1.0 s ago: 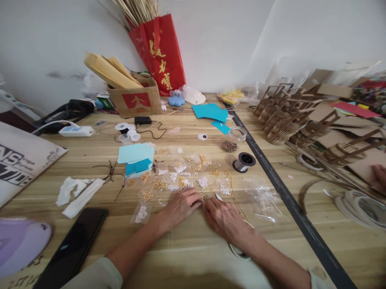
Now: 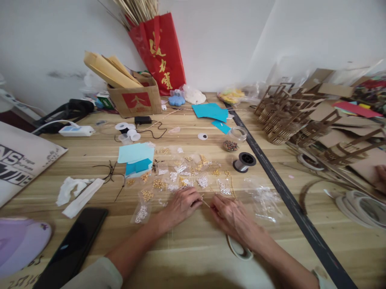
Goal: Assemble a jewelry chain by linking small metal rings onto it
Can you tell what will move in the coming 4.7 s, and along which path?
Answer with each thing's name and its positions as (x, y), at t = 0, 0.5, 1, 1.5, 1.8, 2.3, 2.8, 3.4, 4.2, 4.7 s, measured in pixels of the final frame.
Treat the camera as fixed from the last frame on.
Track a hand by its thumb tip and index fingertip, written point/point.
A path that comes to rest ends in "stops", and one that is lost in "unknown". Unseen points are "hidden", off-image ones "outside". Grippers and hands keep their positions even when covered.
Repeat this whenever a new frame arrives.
right hand: (213, 207)/(213, 211) (210, 213)/(209, 216) (211, 211)/(210, 215) (209, 202)/(209, 206) (206, 202)/(206, 204) (207, 200)/(206, 202) stops

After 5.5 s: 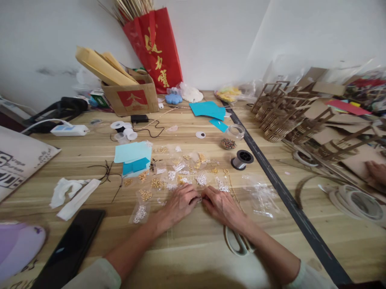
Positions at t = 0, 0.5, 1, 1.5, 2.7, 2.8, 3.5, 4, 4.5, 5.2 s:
right hand: (206, 198)/(203, 199) (204, 199)/(203, 202) (207, 198)/(206, 201) (207, 199)/(207, 201) (207, 209)/(207, 214) (206, 209)/(206, 214) (201, 203)/(198, 203) (205, 197)/(204, 201) (206, 194)/(205, 197) (201, 194)/(201, 198)

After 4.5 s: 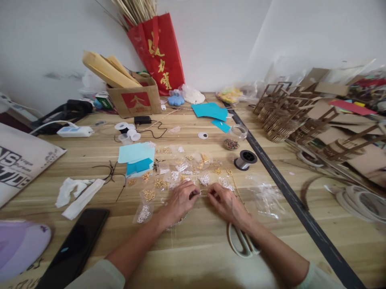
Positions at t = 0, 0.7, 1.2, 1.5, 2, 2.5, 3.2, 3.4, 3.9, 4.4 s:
right hand: (210, 194)/(209, 197) (205, 193)/(205, 197) (206, 189)/(209, 195) (205, 190)/(208, 196) (202, 192)/(206, 197) (205, 193)/(206, 198) (207, 197)/(203, 199) (206, 195)/(202, 197) (203, 192)/(203, 193) (204, 190)/(206, 197)

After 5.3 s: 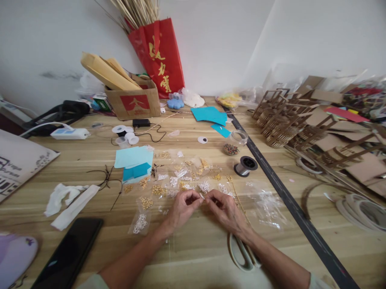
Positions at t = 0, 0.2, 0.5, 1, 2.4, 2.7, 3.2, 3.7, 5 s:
thin metal jewelry chain with ring clasp: (202, 197) (202, 197) (202, 198) (202, 197) (202, 198) (202, 198) (198, 202) (196, 203) (201, 187)
left hand: (203, 200)/(201, 205) (202, 201)/(201, 205) (202, 200)/(201, 204) (203, 199)/(201, 204) (202, 199)/(202, 203) (200, 199)/(203, 198) (189, 210)/(190, 213) (186, 209)/(185, 214) (198, 195)/(192, 197)
right hand: (207, 200)/(205, 206) (207, 200)/(205, 205) (207, 200)/(205, 202) (205, 199)/(207, 204) (207, 201)/(208, 205) (208, 202)/(206, 203) (207, 202)/(206, 203) (208, 203)/(207, 205) (217, 184)/(214, 184)

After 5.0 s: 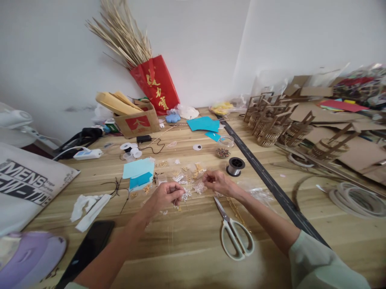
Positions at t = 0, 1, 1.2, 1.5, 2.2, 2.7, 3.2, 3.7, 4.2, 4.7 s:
thin metal jewelry chain with ring clasp: (192, 187) (194, 216) (194, 217) (194, 218) (194, 219) (194, 219) (196, 217) (196, 214) (200, 204) (198, 208)
left hand: (186, 192)/(183, 195) (186, 242)/(191, 245) (187, 240)/(192, 245) (190, 234)/(191, 244) (194, 201)/(194, 206) (198, 204)/(198, 208) (196, 200)/(197, 205) (194, 199)/(197, 204) (199, 221)/(205, 214) (196, 223)/(204, 220)
right hand: (207, 184)/(204, 184) (205, 229)/(204, 231) (210, 220)/(209, 223) (217, 209)/(213, 208) (226, 189)/(227, 194) (226, 186)/(226, 189) (224, 188)/(222, 189) (208, 214)/(204, 216) (237, 177)/(231, 173) (214, 199)/(208, 200)

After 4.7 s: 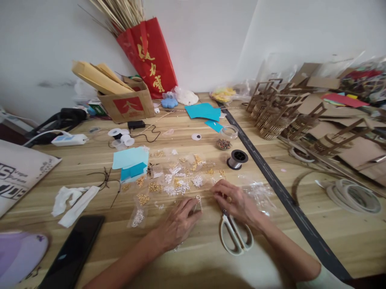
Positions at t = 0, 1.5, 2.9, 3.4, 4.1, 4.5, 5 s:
thin metal jewelry chain with ring clasp: (197, 203) (195, 210) (193, 210) (194, 209) (193, 209) (194, 207) (191, 214)
left hand: (194, 219)/(202, 215) (185, 219)/(185, 224) (195, 204)/(198, 204) (195, 203)/(198, 204) (194, 203)/(198, 203) (195, 202)/(200, 200) (201, 202)/(201, 205)
right hand: (215, 195)/(209, 195) (206, 210)/(207, 214) (209, 217)/(205, 219) (207, 219)/(204, 220) (207, 221)/(206, 224) (213, 210)/(204, 211) (208, 220)/(197, 215)

